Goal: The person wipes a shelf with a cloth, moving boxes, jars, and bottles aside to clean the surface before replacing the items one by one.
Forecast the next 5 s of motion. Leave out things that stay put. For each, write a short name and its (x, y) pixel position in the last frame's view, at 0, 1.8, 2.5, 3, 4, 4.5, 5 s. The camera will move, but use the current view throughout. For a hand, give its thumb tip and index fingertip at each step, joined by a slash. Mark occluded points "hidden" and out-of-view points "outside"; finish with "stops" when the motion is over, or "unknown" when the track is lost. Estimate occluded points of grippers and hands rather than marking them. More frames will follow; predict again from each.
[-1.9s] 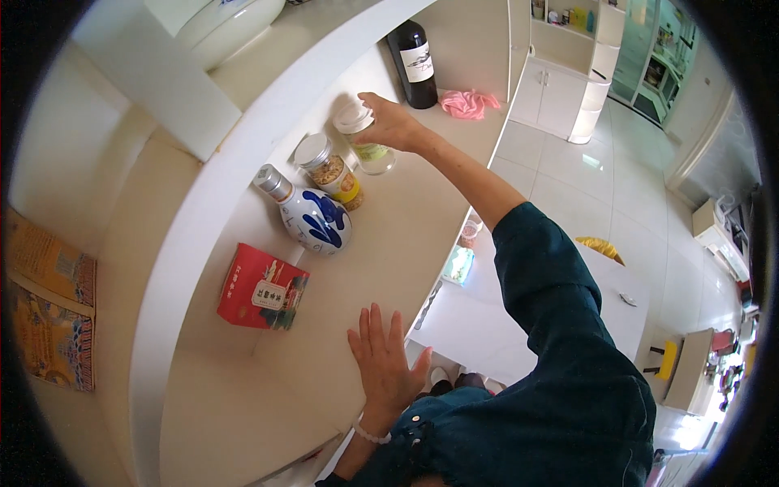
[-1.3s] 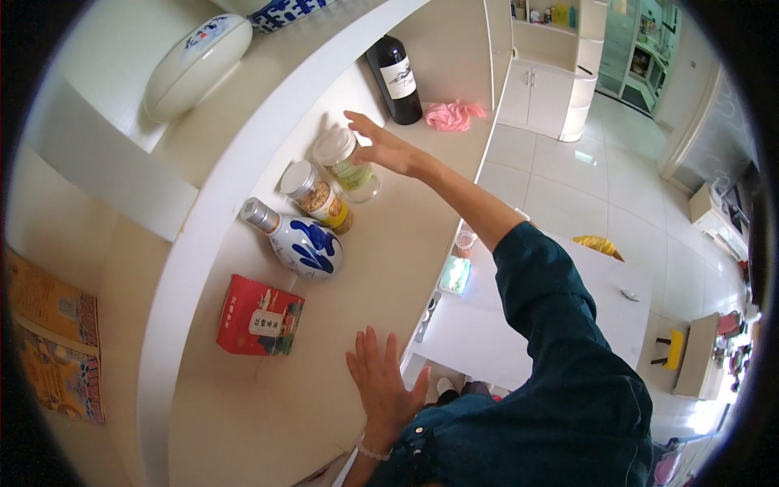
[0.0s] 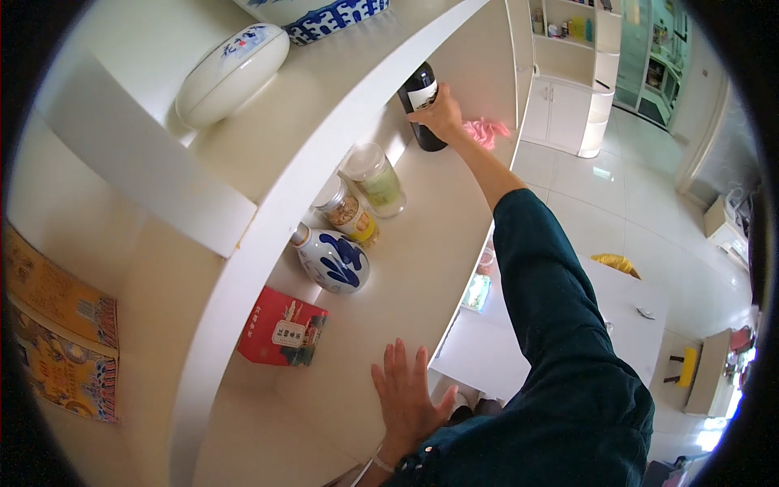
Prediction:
dark wine bottle with white label: (422, 105) (354, 309) (355, 306) (318, 299) (359, 305) (321, 278) (347, 297)
pink cloth: (486, 131) (486, 131) (456, 158) (316, 360) (294, 330) (311, 388) (363, 388)
left hand: (453, 389)/(421, 352) (411, 356)/(340, 328) (417, 335)/(356, 309) (394, 328)/(323, 295) (410, 328)/(350, 297) (373, 325)/(342, 292) (386, 331)/(361, 299)
right hand: (410, 116)/(434, 93) (417, 250)/(417, 209) (460, 156)/(462, 153) (364, 344)/(354, 291) (306, 265)/(293, 283) (350, 349)/(321, 321) (393, 361)/(368, 353)

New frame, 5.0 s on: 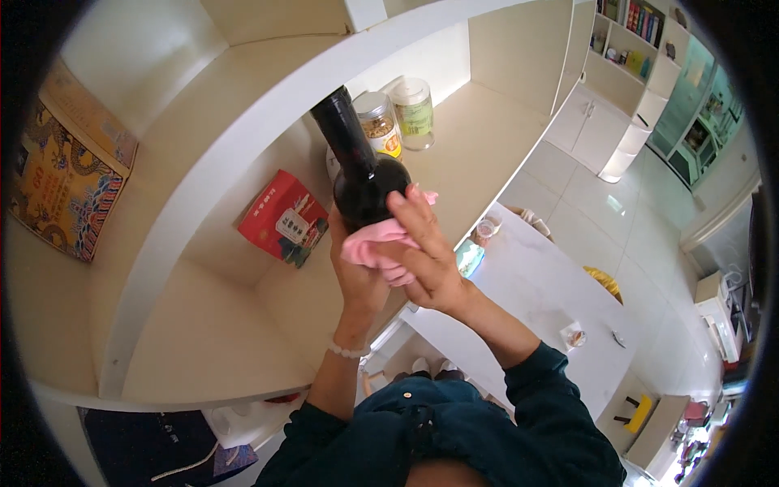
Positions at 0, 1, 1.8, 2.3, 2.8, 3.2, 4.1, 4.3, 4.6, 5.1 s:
dark wine bottle with white label: (371, 189) (372, 206) (370, 193) (371, 198) (372, 205) (372, 212) stops
pink cloth: (382, 245) (330, 122) (430, 210) (431, 224) (417, 169) (420, 205) (444, 198) (478, 176) (471, 138) (494, 125)
left hand: (394, 238)/(377, 205) (418, 235)/(357, 190) (415, 232)/(359, 188) (408, 239)/(356, 196) (393, 250)/(355, 205) (380, 258)/(344, 221) (392, 270)/(343, 230) (405, 293)/(347, 250) (410, 313)/(365, 272) unknown
right hand: (395, 266)/(376, 245) (321, 133)/(310, 106) (412, 219)/(399, 196) (426, 221)/(415, 244) (402, 151)/(364, 158) (402, 186)/(380, 201) (439, 185)/(438, 184) (481, 156)/(473, 154) (488, 114)/(473, 115) (484, 74)/(482, 87)

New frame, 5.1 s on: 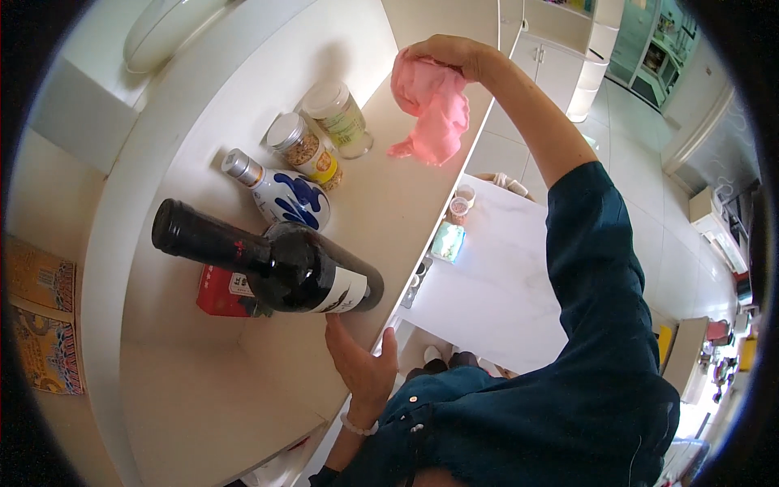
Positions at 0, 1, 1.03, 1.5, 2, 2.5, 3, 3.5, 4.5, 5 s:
pink cloth: (431, 107) (438, 137) (438, 137) (416, 115) (411, 80) (434, 66) (470, 82) (461, 118) (476, 102) (471, 102)
right hand: (406, 53)/(409, 67) (432, 107)/(434, 101) (431, 107)/(428, 97) (408, 145)/(396, 127) (381, 97)/(389, 82) (400, 72)/(409, 65) (467, 96)/(471, 80) (456, 138)/(462, 118) (465, 119)/(472, 103) (462, 117)/(475, 99)

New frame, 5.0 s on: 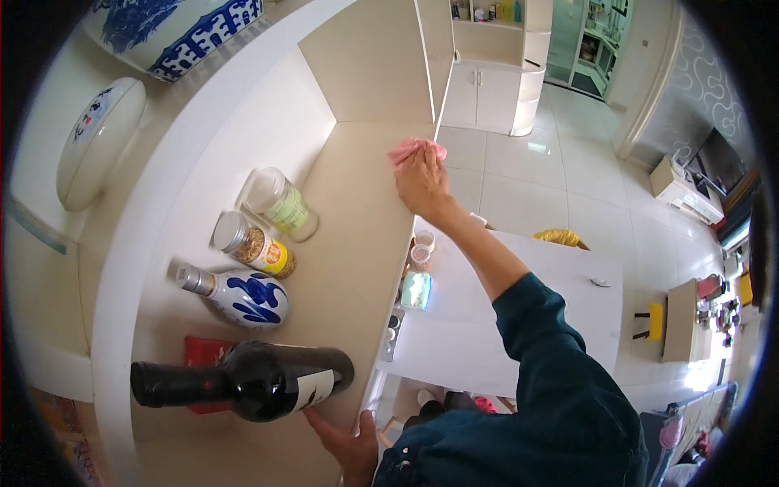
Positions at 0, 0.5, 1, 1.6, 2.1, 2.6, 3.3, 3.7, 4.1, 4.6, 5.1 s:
pink cloth: (416, 153) (427, 136) (429, 134) (415, 154) (414, 153) (410, 139) (386, 127) (426, 132) (406, 150) (368, 128) (407, 131)
right hand: (410, 172)/(419, 150) (419, 160)/(420, 145) (425, 157)/(420, 145) (418, 169)/(414, 155) (425, 165)/(416, 158) (415, 157)/(410, 148) (383, 144)/(383, 138) (429, 157)/(423, 143) (401, 161)/(404, 152) (368, 143)/(364, 139) (421, 151)/(411, 142)

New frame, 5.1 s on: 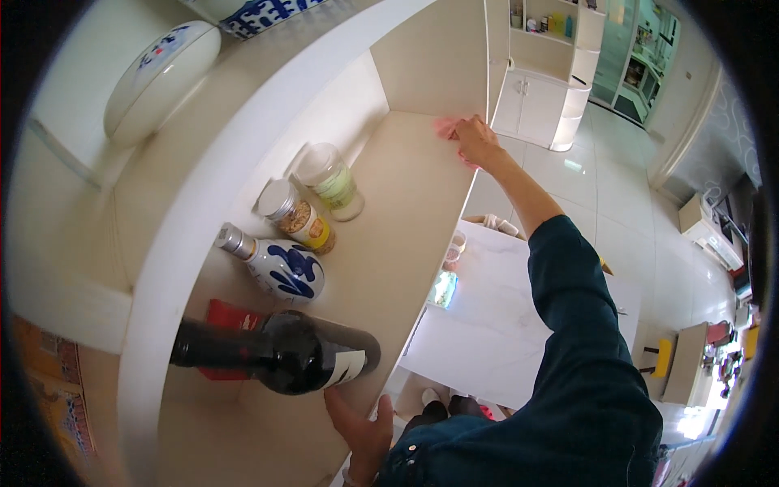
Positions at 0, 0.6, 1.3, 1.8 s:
pink cloth: (455, 129) (457, 159) (467, 137) (469, 141)
right hand: (468, 151)/(458, 141) (467, 178)/(461, 169) (469, 152)/(461, 147) (470, 154)/(463, 147)

